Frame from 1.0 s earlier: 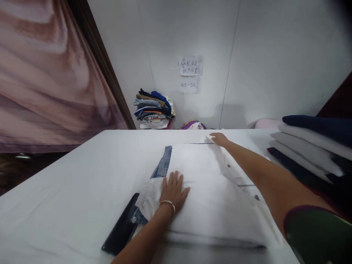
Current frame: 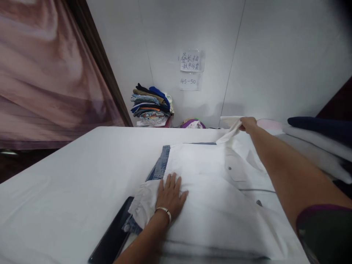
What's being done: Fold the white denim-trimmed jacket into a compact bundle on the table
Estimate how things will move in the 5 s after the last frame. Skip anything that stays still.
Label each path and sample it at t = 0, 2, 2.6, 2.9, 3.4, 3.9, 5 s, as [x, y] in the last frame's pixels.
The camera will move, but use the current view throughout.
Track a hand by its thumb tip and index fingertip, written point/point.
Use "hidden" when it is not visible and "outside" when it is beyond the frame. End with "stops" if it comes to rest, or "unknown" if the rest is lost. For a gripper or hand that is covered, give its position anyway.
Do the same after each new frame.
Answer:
white denim-trimmed jacket: hidden [230, 202] [235, 214] [231, 208] [219, 201] [235, 220] [217, 199]
left hand: [186, 191]/[180, 178] [176, 188]/[178, 184] [176, 195]/[178, 192] [175, 193]/[177, 190] stops

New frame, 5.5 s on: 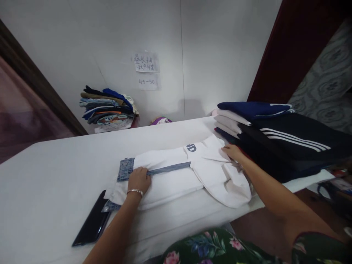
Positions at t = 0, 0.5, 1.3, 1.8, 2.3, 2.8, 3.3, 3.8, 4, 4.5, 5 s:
left hand: [147, 175]/[148, 173] [146, 175]/[147, 173] [146, 174]/[148, 170] [147, 166]/[143, 160] [144, 160]/[138, 156] [145, 165]/[138, 161] [144, 165]/[138, 161] [150, 177]/[148, 167] [146, 175]/[148, 169] [149, 176]/[148, 172] [156, 177]/[151, 168]
right hand: [222, 150]/[223, 151] [217, 136]/[219, 136] [219, 139]/[219, 136] [207, 150]/[207, 145] [208, 150]/[208, 145] [208, 149]/[208, 145] [187, 169]/[182, 161] [188, 168]/[184, 165] [188, 167]/[184, 165] [189, 167]/[184, 165] [216, 159]/[211, 155]

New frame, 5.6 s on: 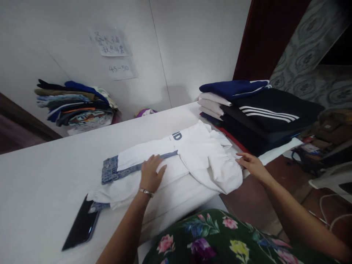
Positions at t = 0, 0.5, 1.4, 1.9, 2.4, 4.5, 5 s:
white denim-trimmed jacket: [175, 160] [170, 163] [167, 158] [169, 158] stops
left hand: [161, 164]/[160, 159] [210, 194]/[197, 158] [113, 166]/[108, 142] [118, 158]/[117, 158] [112, 160]/[108, 156] [143, 158]/[137, 152] [143, 158]/[137, 152]
right hand: [235, 159]/[235, 156] [209, 186]/[201, 183] [212, 136]/[206, 129] [201, 131]/[196, 128] [197, 127]/[197, 127] [204, 133]/[205, 131] [213, 128]/[214, 128]

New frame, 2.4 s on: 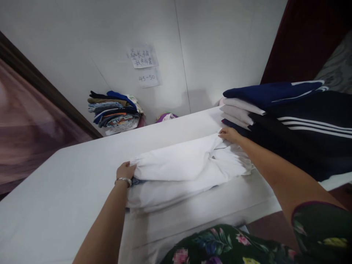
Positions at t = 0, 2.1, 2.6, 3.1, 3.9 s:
white denim-trimmed jacket: [187, 166] [188, 165] [188, 167] [185, 168] [179, 172]
left hand: [136, 162]/[133, 158] [162, 163]/[157, 156] stops
right hand: [219, 135]/[219, 135] [227, 143]/[228, 141] [239, 139]/[241, 139] unknown

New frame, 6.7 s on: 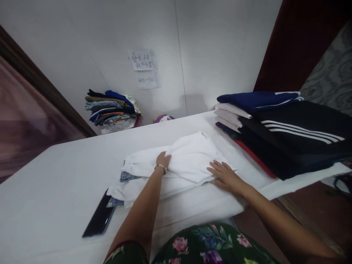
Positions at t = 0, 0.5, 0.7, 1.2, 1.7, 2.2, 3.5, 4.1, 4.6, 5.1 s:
white denim-trimmed jacket: [175, 166] [175, 168] [172, 168] [171, 170] [169, 168] [170, 169] [171, 169] [171, 169] [176, 168] [197, 166]
left hand: [170, 155]/[168, 151] [168, 150]/[170, 156] [167, 149]/[168, 158] [165, 152]/[165, 157] [166, 150]/[161, 148] [189, 172]/[188, 164] [183, 162]/[177, 154] unknown
right hand: [212, 181]/[207, 169] [191, 138]/[190, 131] [186, 138]/[186, 135] [186, 142]/[185, 137] [212, 172]/[205, 159] [211, 162]/[204, 161] [193, 154]/[192, 143] [201, 157]/[202, 149] [213, 152]/[213, 155] [232, 151]/[232, 148]

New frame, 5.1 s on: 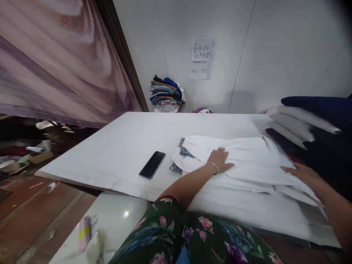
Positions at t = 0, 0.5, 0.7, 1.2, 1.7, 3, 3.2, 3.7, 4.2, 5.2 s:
white denim-trimmed jacket: [234, 163] [227, 165] [227, 165] [227, 165] [227, 165] [226, 159] [228, 161] stops
left hand: [234, 164]/[227, 152] [226, 166]/[223, 155] [205, 161]/[203, 153] [187, 148]/[180, 145] [219, 155]/[217, 146] unknown
right hand: [281, 165]/[282, 163] [245, 161]/[246, 152] [243, 164]/[243, 155] [243, 162]/[243, 154] [223, 162]/[224, 153] [305, 189]/[302, 182] [299, 194]/[297, 184] [295, 188]/[298, 178] [295, 190]/[301, 182] [289, 192]/[297, 179]

